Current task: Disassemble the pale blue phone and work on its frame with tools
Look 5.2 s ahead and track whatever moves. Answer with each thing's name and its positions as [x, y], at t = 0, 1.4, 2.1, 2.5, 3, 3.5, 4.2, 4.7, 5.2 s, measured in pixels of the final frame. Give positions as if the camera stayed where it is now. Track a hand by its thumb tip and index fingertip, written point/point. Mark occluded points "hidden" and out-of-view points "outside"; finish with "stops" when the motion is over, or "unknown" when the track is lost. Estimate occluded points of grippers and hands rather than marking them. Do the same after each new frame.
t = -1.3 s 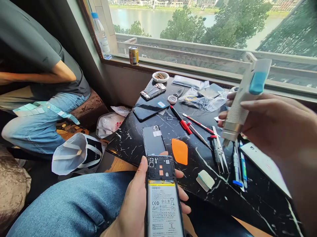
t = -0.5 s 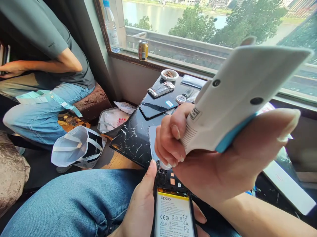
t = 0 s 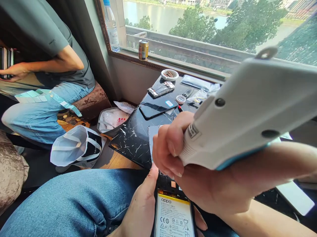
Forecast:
opened Oppo phone with exposed battery: [174, 212] [173, 207] [170, 198] [170, 197] [172, 201] [173, 202] [173, 204] [172, 204] [172, 210]
white and blue electric screwdriver: hidden [244, 105] [214, 115] hidden hidden hidden hidden hidden [176, 156]
left hand: [158, 164]/[199, 218] [153, 164]/[198, 191] [150, 157]/[190, 182] [151, 157]/[193, 190] [154, 158]/[199, 205] [154, 159]/[199, 206] [156, 160]/[199, 208] [154, 160]/[197, 206] [158, 167]/[196, 187]

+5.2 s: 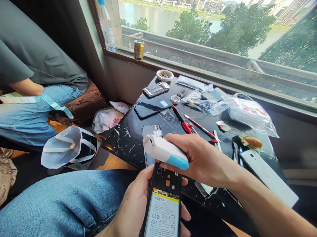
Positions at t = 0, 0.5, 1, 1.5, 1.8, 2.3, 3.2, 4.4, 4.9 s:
opened Oppo phone with exposed battery: [164, 209] [160, 232] outside [158, 234] outside [160, 235] [159, 230] [154, 220] [162, 219]
white and blue electric screwdriver: [167, 155] [170, 197] [168, 190] [176, 172] [192, 166] [173, 182] [184, 162] [194, 157] [193, 132]
left hand: [151, 167]/[187, 185] [162, 184]/[185, 212] [171, 187]/[185, 210] [160, 176]/[183, 213] [162, 180]/[186, 221] unknown
right hand: [169, 164]/[173, 162] [176, 175]/[166, 176] [173, 182]/[167, 178] [180, 179]/[175, 172] [181, 174]/[183, 170] [179, 179]/[174, 179] [176, 175]/[177, 171] [181, 165]/[184, 165] [189, 144]/[190, 142]

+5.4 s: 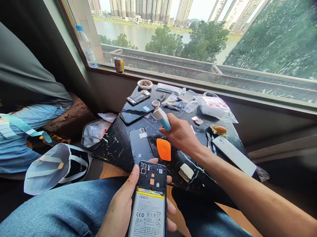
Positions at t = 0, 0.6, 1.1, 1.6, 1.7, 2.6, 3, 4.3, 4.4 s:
opened Oppo phone with exposed battery: [150, 205] [151, 205] [156, 209] [156, 210] [157, 209] [155, 208] [150, 203] [149, 198] [150, 197]
white and blue electric screwdriver: [163, 120] [183, 116] [187, 106] [167, 113] [165, 114] [156, 119] [176, 115] stops
left hand: [138, 167]/[172, 181] [136, 166]/[169, 178] [140, 170]/[180, 188] [140, 171]/[178, 187] [140, 172]/[178, 186] [139, 171]/[177, 183] [137, 166]/[166, 173] [137, 163]/[171, 191] [137, 163]/[172, 193]
right hand: [164, 129]/[166, 127] [169, 105]/[171, 118] [208, 62]/[164, 125] [181, 70]/[154, 129] [177, 66]/[152, 130] unknown

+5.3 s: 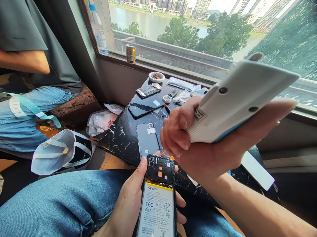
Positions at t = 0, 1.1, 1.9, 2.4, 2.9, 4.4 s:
opened Oppo phone with exposed battery: [158, 199] [155, 194] [157, 197] [157, 197] [156, 196] [155, 194]
white and blue electric screwdriver: hidden [242, 108] hidden hidden hidden [230, 114]
left hand: [144, 161]/[182, 185] [143, 157]/[174, 179] [144, 160]/[177, 190] [145, 161]/[178, 183] [144, 157]/[175, 177] [143, 158]/[176, 185]

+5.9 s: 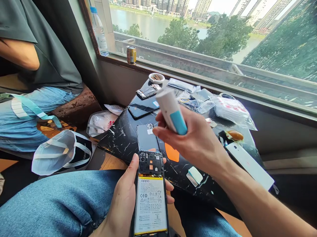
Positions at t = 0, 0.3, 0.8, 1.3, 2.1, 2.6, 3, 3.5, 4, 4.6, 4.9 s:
opened Oppo phone with exposed battery: [151, 192] [148, 188] [147, 190] [143, 188] [156, 203] [156, 204] [156, 203] [154, 201] [152, 199] [145, 191] [144, 193]
white and blue electric screwdriver: [172, 113] [162, 142] [150, 148] [157, 139] hidden hidden hidden [237, 118] [202, 112] [153, 140] [148, 143]
left hand: [139, 157]/[163, 164] [134, 155]/[159, 162] [135, 157]/[155, 174] [131, 157]/[151, 163] [145, 163]/[175, 174] [145, 165]/[176, 176] [145, 164]/[177, 178] [143, 163]/[172, 175] [141, 162]/[165, 171] [130, 158]/[149, 159] unknown
right hand: [155, 131]/[160, 126] [159, 151]/[160, 149] [155, 156]/[156, 153] [161, 147]/[164, 146] unknown

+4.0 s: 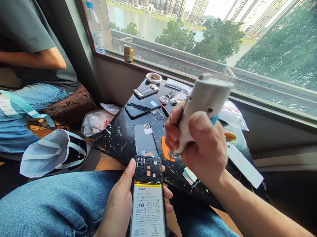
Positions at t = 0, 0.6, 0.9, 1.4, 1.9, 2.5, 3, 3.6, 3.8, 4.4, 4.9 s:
opened Oppo phone with exposed battery: [148, 199] [141, 192] [140, 194] [138, 198] [141, 200] [138, 195] [148, 167] [133, 212] [121, 214] [147, 209] [150, 211]
white and blue electric screwdriver: [199, 112] [150, 140] [145, 143] [151, 170] [152, 153] [165, 155] [166, 153] [151, 166] [152, 195] [233, 112] [244, 111]
left hand: [137, 162]/[161, 171] [126, 158]/[145, 159] unknown
right hand: [196, 105]/[177, 126] [150, 148]/[156, 147] [150, 153]/[152, 149] [151, 157]/[150, 160] [161, 161]/[161, 159] [146, 153]/[150, 152] [150, 155]/[154, 153] [156, 163]/[153, 164] [153, 171]/[153, 178] [255, 87]/[204, 120] unknown

